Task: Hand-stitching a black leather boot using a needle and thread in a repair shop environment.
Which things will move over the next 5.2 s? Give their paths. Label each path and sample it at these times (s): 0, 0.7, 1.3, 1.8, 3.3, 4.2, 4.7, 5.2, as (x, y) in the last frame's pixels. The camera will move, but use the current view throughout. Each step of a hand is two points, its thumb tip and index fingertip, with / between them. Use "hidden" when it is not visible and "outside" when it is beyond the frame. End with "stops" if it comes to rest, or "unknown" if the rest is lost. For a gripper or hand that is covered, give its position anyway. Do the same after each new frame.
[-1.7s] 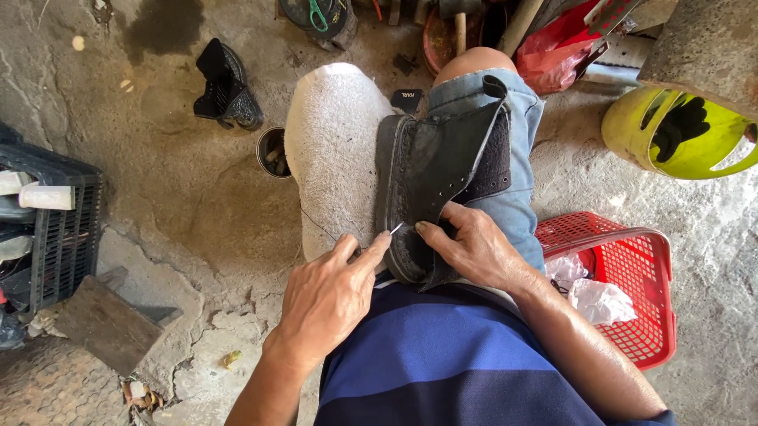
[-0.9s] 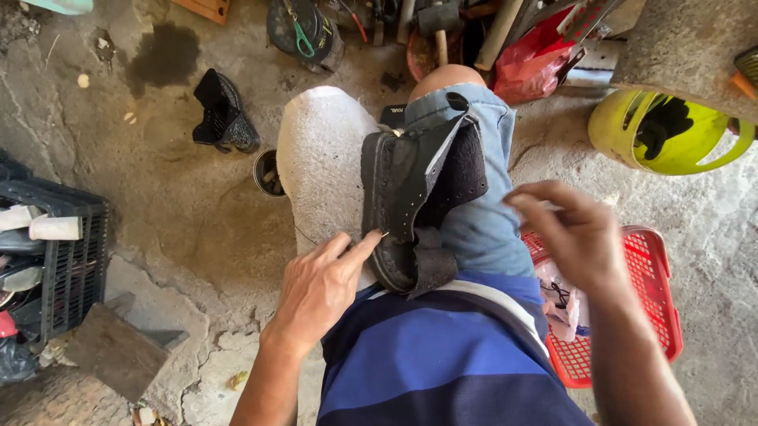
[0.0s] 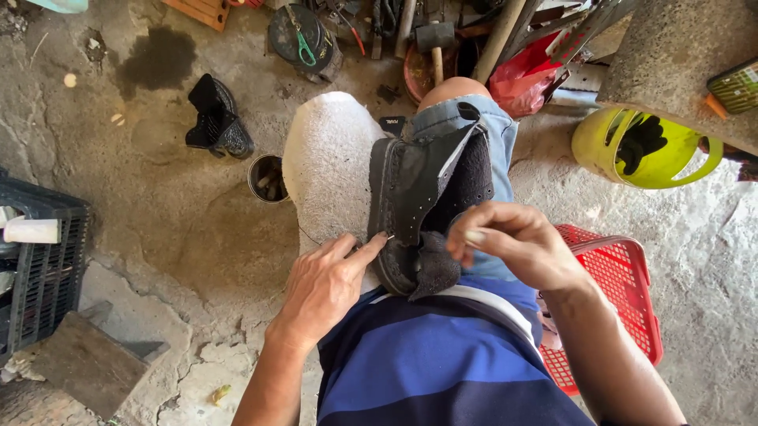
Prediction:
stitching awl needle: (387, 239) (386, 239) (364, 248) (325, 272) (373, 287) (365, 279) (360, 274) (378, 291)
black stitching thread: (313, 237) (313, 240) (321, 240) (322, 252) (318, 246) (348, 258) (313, 248) (320, 252)
left hand: (359, 257)/(387, 241) (373, 248)/(376, 247) (381, 255)/(342, 252) (345, 270)/(331, 287) (369, 274)/(358, 250) (194, 308)/(211, 328) (369, 260)/(367, 233) (383, 264)/(385, 250)
right hand: (467, 236)/(456, 246) (414, 231)/(432, 233) (422, 229)/(418, 220) (487, 208)/(491, 186) (415, 236)/(455, 254) (582, 211)/(595, 198) (473, 249)/(484, 246) (583, 195)/(558, 192)

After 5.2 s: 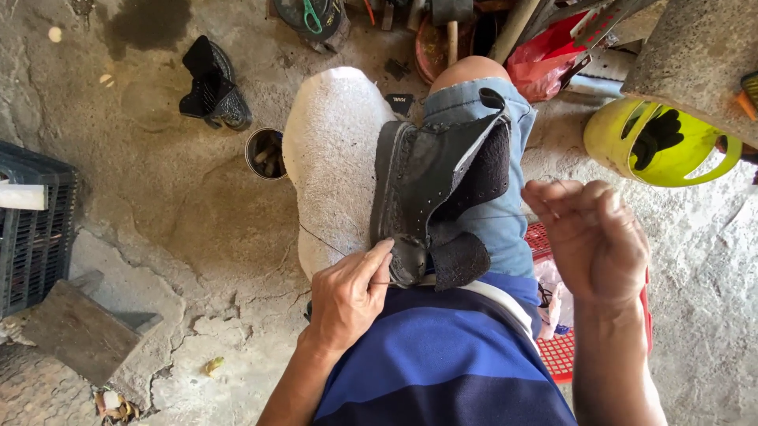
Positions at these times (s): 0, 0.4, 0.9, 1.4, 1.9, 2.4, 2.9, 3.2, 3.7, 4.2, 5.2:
black leather boot: (434, 187) (435, 187) (437, 183) (521, 196) (450, 184) (450, 206) (448, 199) (449, 201) (448, 201) (440, 198) (427, 207)
stitching awl needle: (381, 284) (385, 287) (375, 282) (414, 245) (333, 245) (352, 287) (366, 266) (378, 255) (377, 253) (373, 246) (376, 245)
black stitching thread: (322, 241) (322, 241) (323, 240) (323, 226) (322, 229) stops
left hand: (388, 256)/(390, 242) (380, 255)/(389, 241) (406, 276)/(377, 256) (429, 230)/(421, 197) (360, 223)/(349, 192) (380, 277)/(369, 256) (352, 305)/(352, 265) (351, 293)/(371, 258) (350, 290)/(370, 256) (359, 282)/(374, 248) (355, 270)/(376, 244)
right hand: (608, 197)/(583, 193) (548, 168)/(551, 188) (410, 244)/(446, 241) (464, 229)/(471, 230) (443, 224)/(412, 214) (417, 248)/(412, 248) (408, 246)/(400, 245) (408, 243)/(406, 246) (407, 244)/(406, 247) (399, 242)/(401, 253) (537, 240)/(527, 223)

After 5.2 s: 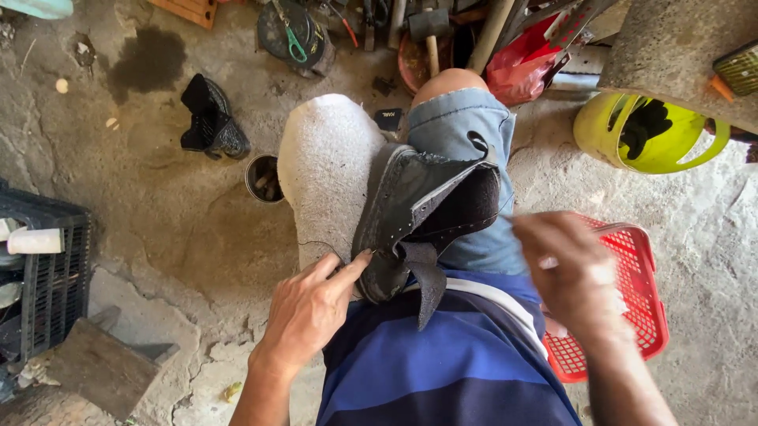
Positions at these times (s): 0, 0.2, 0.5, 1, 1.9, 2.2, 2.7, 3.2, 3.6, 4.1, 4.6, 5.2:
black leather boot: (420, 213) (416, 211) (419, 207) (416, 205) (413, 203) (413, 203) (407, 203) (409, 206) (410, 203) (412, 209) (412, 209) (419, 199)
stitching awl needle: (370, 253) (370, 253) (369, 250) (370, 250) (365, 254) (357, 256) (340, 265) (345, 268) (271, 312) (315, 276) (315, 268) (354, 251)
black stitching thread: (317, 244) (318, 244) (305, 243) (318, 241) (325, 244) (321, 240) (319, 242) (325, 245) (322, 258) (330, 258) (327, 260) (310, 242)
left hand: (351, 279)/(369, 252) (352, 280)/(369, 253) (348, 276)/(366, 251) (349, 275)/(367, 250) (350, 283)/(361, 251) (342, 272)/(348, 258) (363, 267)/(316, 292) (332, 295)/(331, 276) (254, 334)/(261, 328) (303, 297)/(313, 290) (309, 282)/(326, 279) (343, 253)/(351, 247)
right hand: (522, 235)/(511, 219) (451, 247)/(447, 243) (454, 257)/(450, 264) (406, 232)/(395, 225) (400, 237)/(388, 231) (402, 237)/(391, 236) (399, 235)/(395, 227) (367, 266)/(397, 245) (375, 256)/(393, 226) (514, 235)/(521, 235) (473, 221)/(478, 192) (394, 249)/(413, 244)

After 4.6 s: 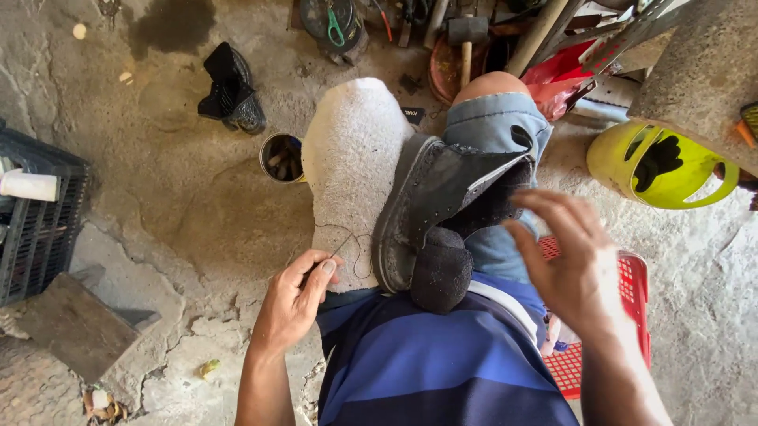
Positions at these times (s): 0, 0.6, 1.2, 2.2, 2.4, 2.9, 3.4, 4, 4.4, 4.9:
stitching awl needle: (334, 253) (375, 242) (363, 282) (357, 270) (346, 268) (358, 283) (350, 276) (314, 323) (321, 292) (364, 271)
black stitching thread: (352, 246) (332, 227) (339, 229) (339, 229) (339, 229) (339, 229) (341, 230) (352, 243) (348, 245) (335, 227)
left hand: (328, 267)/(342, 267) (364, 243)/(372, 238) (385, 283)/(377, 280) (367, 266)/(367, 266) (365, 260)/(362, 262) (387, 276)/(375, 266) (369, 271)/(370, 277) (341, 304)/(320, 335) (330, 273)/(318, 300) (377, 252)/(376, 243)
right hand: (505, 226)/(514, 199) (413, 246)/(431, 243) (411, 226)/(456, 252) (412, 227)/(455, 250) (411, 226)/(455, 251) (408, 225)/(454, 253) (409, 224)/(455, 252) (414, 220)/(462, 252) (502, 238)/(522, 251) (556, 207)/(563, 193)

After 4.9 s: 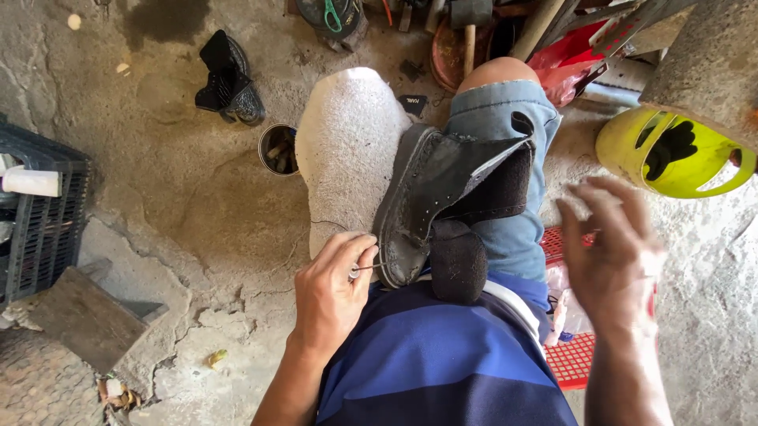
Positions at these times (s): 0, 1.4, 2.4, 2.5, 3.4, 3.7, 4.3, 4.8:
stitching awl needle: (362, 270) (396, 246) (371, 238) (371, 238) (184, 295) (348, 274) (390, 284) (380, 282)
black stitching thread: (332, 225) (338, 222) (330, 222) (331, 222) (352, 241) (346, 243) (335, 247) (333, 248)
left hand: (375, 250)/(374, 241) (380, 236)/(387, 229) (371, 242)/(372, 225) (369, 240)/(371, 228) (214, 274)/(200, 243) (370, 258)/(368, 225) (382, 264)/(395, 248) (389, 264)/(392, 245)
right hand: (562, 203)/(570, 188) (456, 218)/(464, 217) (459, 219)/(466, 219) (459, 220)/(466, 218) (602, 207)/(615, 190) (473, 236)/(470, 209) (463, 207)/(487, 225) (473, 206)/(497, 220)

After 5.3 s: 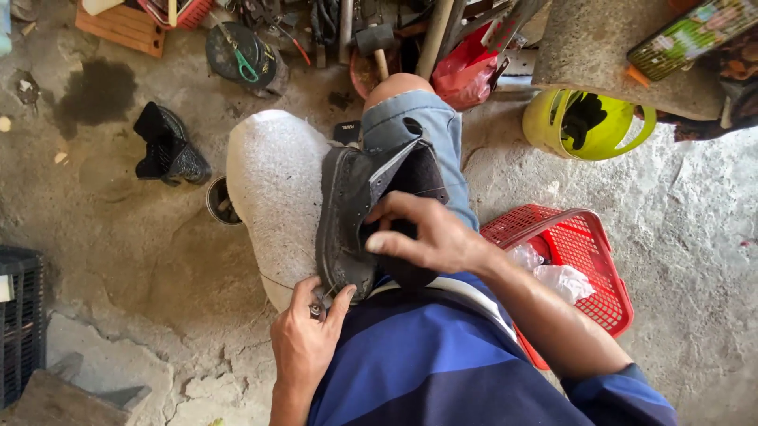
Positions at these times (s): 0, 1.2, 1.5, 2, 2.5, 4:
black leather boot: (373, 207) (418, 237) (417, 230) (416, 236) (414, 237) (405, 232)
stitching awl needle: (322, 304) (321, 303) (314, 301) (353, 279) (350, 276) hidden
black stitching thread: (277, 283) (270, 293) (281, 289) (301, 281) (301, 281) hidden
left hand: (352, 293)/(325, 284) (343, 291)/(326, 270) (325, 305)/(320, 282) (335, 318)/(347, 284) (335, 315)/(342, 283) (320, 301)/(348, 276)
right hand: (372, 245)/(368, 225) (383, 266)/(379, 261) (389, 251)/(382, 266) (387, 258)/(384, 269) (385, 258)/(380, 272) (400, 269)/(393, 261)

